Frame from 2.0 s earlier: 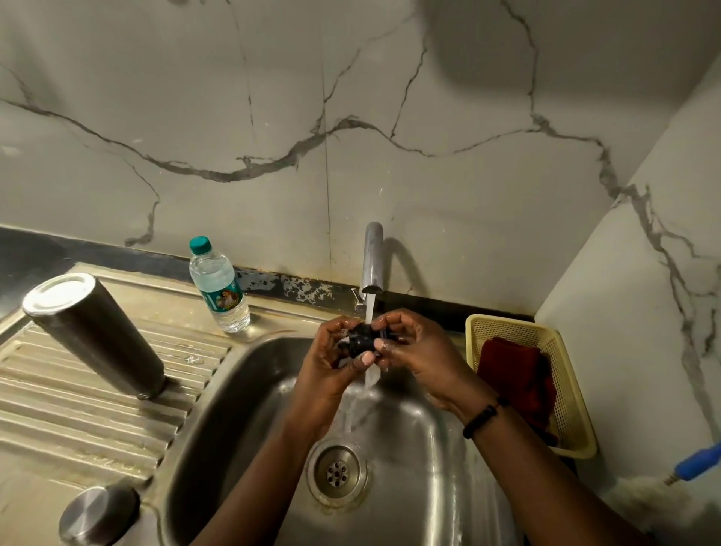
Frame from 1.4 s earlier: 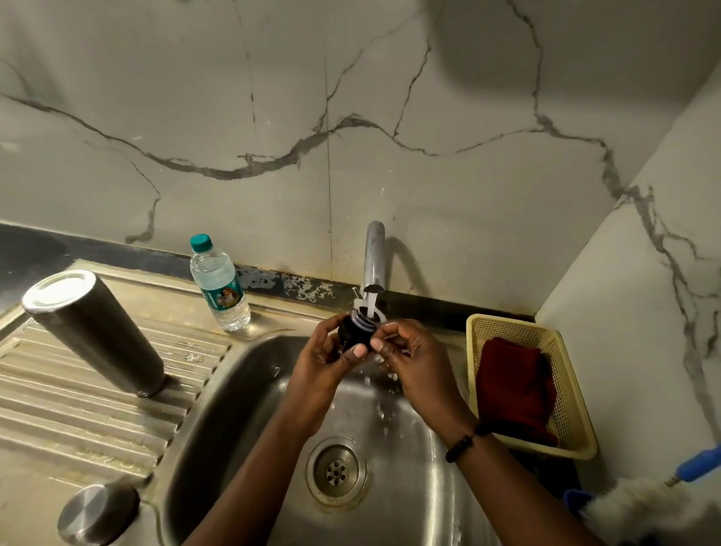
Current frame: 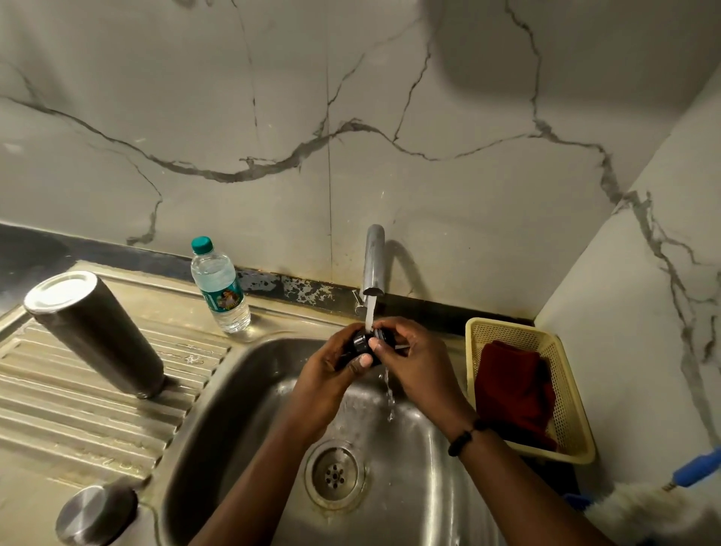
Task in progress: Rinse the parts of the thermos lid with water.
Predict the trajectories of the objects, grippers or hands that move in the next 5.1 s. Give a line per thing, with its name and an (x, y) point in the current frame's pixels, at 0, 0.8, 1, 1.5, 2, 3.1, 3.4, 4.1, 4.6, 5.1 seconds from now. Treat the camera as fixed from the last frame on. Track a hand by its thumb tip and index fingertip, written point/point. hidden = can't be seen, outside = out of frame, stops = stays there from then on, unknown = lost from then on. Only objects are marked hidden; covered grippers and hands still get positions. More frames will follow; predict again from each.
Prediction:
black thermos stopper: (366, 343) (362, 341) (359, 343) (364, 337) (373, 350) (389, 347) (376, 344) (368, 362) (381, 351) (380, 355)
left hand: (369, 361)/(367, 330) (357, 343)/(361, 330) (369, 332)/(371, 329) (366, 338)/(361, 314) (360, 310)/(371, 341) (393, 365)/(383, 328) (380, 357)/(376, 330) (363, 331)/(357, 338) (368, 347)/(369, 332) (361, 332)/(368, 337)
right hand: (374, 340)/(373, 323) (364, 343)/(363, 322) (365, 351)/(367, 326) (372, 343)/(373, 318) (384, 356)/(377, 326) (406, 337)/(375, 347) (382, 334)/(360, 352) (368, 350)/(353, 353) (392, 337)/(361, 350) (394, 339)/(363, 360)

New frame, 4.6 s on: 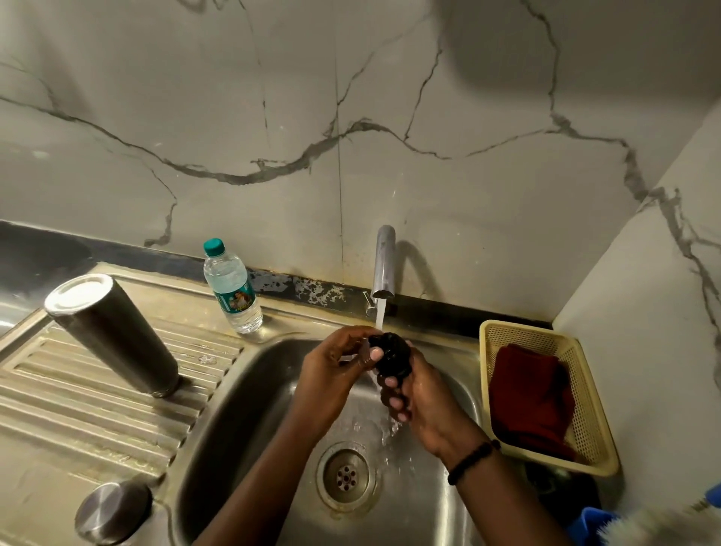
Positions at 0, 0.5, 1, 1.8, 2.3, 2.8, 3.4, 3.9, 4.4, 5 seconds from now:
black thermos stopper: (391, 355) (390, 359) (389, 354) (366, 347) (369, 353) (382, 351) (373, 354) (373, 356) (377, 360) (344, 369)
left hand: (377, 351)/(379, 335) (371, 336)/(378, 340) (375, 322)/(379, 337) (388, 363)/(370, 328) (386, 373)/(370, 339) (392, 373)/(377, 336) (393, 375)/(386, 352) (388, 378)/(372, 339) (393, 377)/(377, 337) (362, 384)/(343, 349)
right hand: (402, 340)/(371, 353) (405, 342)/(373, 364) (400, 339)/(375, 363) (387, 358)/(380, 335) (393, 359)/(387, 343) (379, 361)/(384, 330) (391, 360)/(380, 339) (390, 356)/(390, 328) (403, 351)/(400, 338) (366, 338)/(359, 333)

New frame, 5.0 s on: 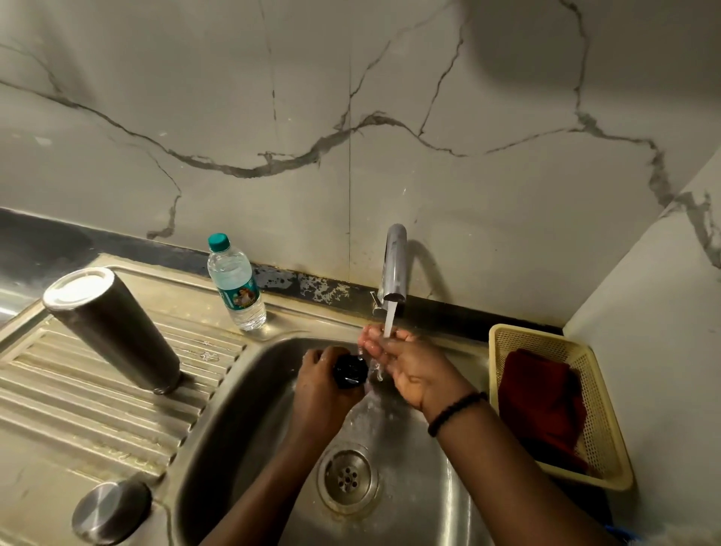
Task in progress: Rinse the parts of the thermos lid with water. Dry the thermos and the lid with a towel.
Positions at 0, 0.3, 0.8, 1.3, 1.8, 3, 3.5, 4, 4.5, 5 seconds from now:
black thermos stopper: (349, 370) (359, 367) (357, 364) (354, 337) (348, 496) (76, 477) (65, 497) (49, 508) stops
red towel: (543, 405) (543, 405) (543, 405) (543, 405) (543, 405) (543, 405) (543, 405) (543, 405) (543, 405) (527, 393)
left hand: (367, 386)/(348, 350) (379, 381)/(358, 344) (374, 378)/(349, 348) (327, 341)/(341, 315) (270, 517)/(272, 519) outside outside (178, 508)/(176, 456) (349, 470)/(352, 414) (510, 433)/(485, 390)
right hand: (373, 340)/(366, 335) (381, 305)/(375, 298) (379, 310)/(380, 304) (329, 352)/(333, 315) (340, 542)/(334, 502) (27, 523)/(15, 464) (8, 532)/(3, 480) (173, 469)/(178, 450) (376, 448)/(381, 391) (525, 402)/(560, 394)

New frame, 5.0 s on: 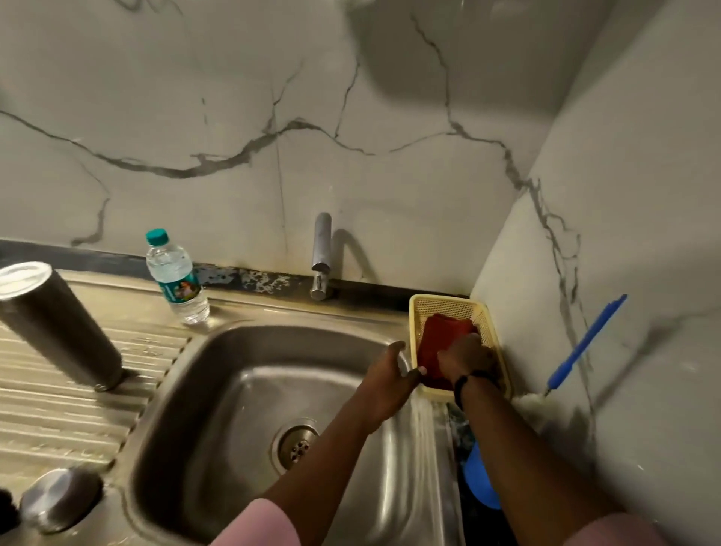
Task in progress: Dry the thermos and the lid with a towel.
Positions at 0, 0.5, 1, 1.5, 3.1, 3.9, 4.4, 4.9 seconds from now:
steel thermos flask: (59, 328) (59, 328) (59, 328) (59, 328) (59, 328) (104, 321) (129, 318) (209, 335)
red towel: (442, 344) (445, 345) (436, 331) (359, 361) (292, 386) hidden hidden (306, 295)
left hand: (424, 368)/(406, 342) (421, 380)/(414, 354) (407, 320)/(404, 320) (340, 320)/(345, 324) (251, 369)/(258, 358) unknown
right hand: (440, 351)/(467, 342) (460, 326)/(461, 351) (444, 299)/(459, 290) (379, 347)/(364, 333) unknown

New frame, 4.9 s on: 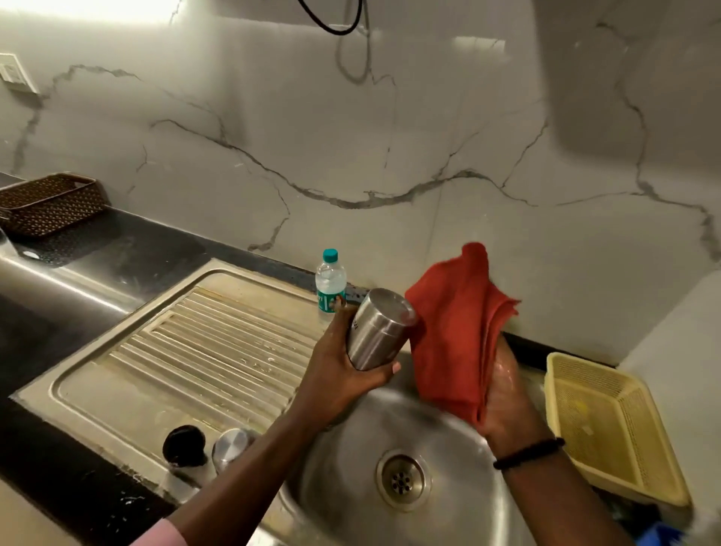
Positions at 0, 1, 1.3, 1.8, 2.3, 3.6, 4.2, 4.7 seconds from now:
steel thermos flask: (363, 351) (397, 361) (392, 382) (368, 371) (366, 364) (392, 339) (405, 339) (395, 327)
red towel: (457, 334) (469, 329) (449, 340) (460, 376) (494, 366) (430, 362) (446, 336) (447, 370)
left hand: (397, 369)/(373, 311) (476, 392)/(442, 322) (462, 400)/(459, 347) (432, 401)/(432, 339) (424, 386)/(410, 323) (408, 284)/(399, 285) (414, 278)/(424, 282) (376, 273)/(409, 290)
right hand: (481, 307)/(443, 299) (480, 319)/(464, 317) (464, 346)/(458, 301) (465, 314)/(461, 364) (515, 309)/(471, 321) (425, 358)/(437, 308) (443, 327)/(456, 280) (421, 403)/(448, 325)

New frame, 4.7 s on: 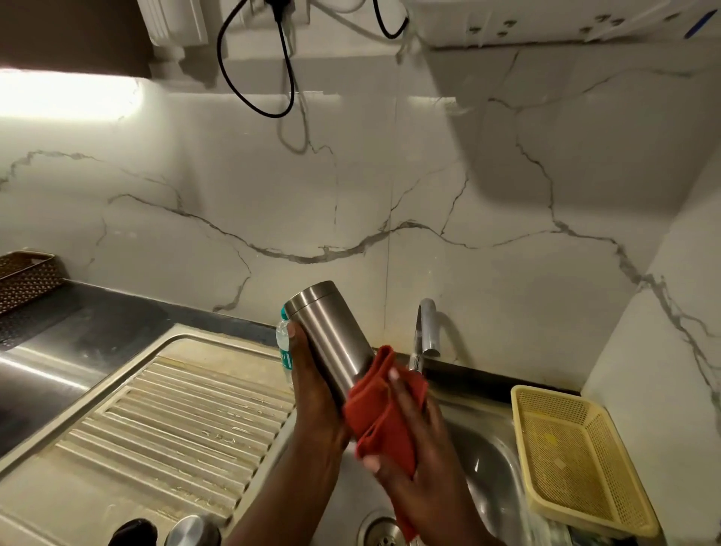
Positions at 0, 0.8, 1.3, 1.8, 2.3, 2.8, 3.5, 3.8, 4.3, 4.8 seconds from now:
steel thermos flask: (351, 377) (363, 375) (388, 420) (381, 418) (381, 397) (345, 353) (392, 371) (406, 380) (412, 333) (368, 359)
red towel: (385, 422) (406, 415) (387, 331) (397, 380) (407, 354) (409, 417) (421, 378) (443, 360) (461, 356) (476, 385)
left hand: (315, 330)/(356, 340) (329, 318)/(350, 338) (378, 362)/(396, 360) (374, 347)/(373, 338) (398, 338)/(381, 320) (312, 301)/(339, 309) (381, 307)/(395, 314) (406, 326)/(411, 319) (357, 377)/(361, 365) (328, 320)/(346, 317)
right hand: (360, 461)/(385, 375) (398, 435)/(409, 376) (382, 354)/(398, 296) (398, 352)/(382, 325) (407, 315)/(405, 302) (396, 405)/(405, 367) (415, 341)/(412, 309) (423, 326)/(428, 305) (462, 323)/(470, 305) (502, 368)/(461, 341)

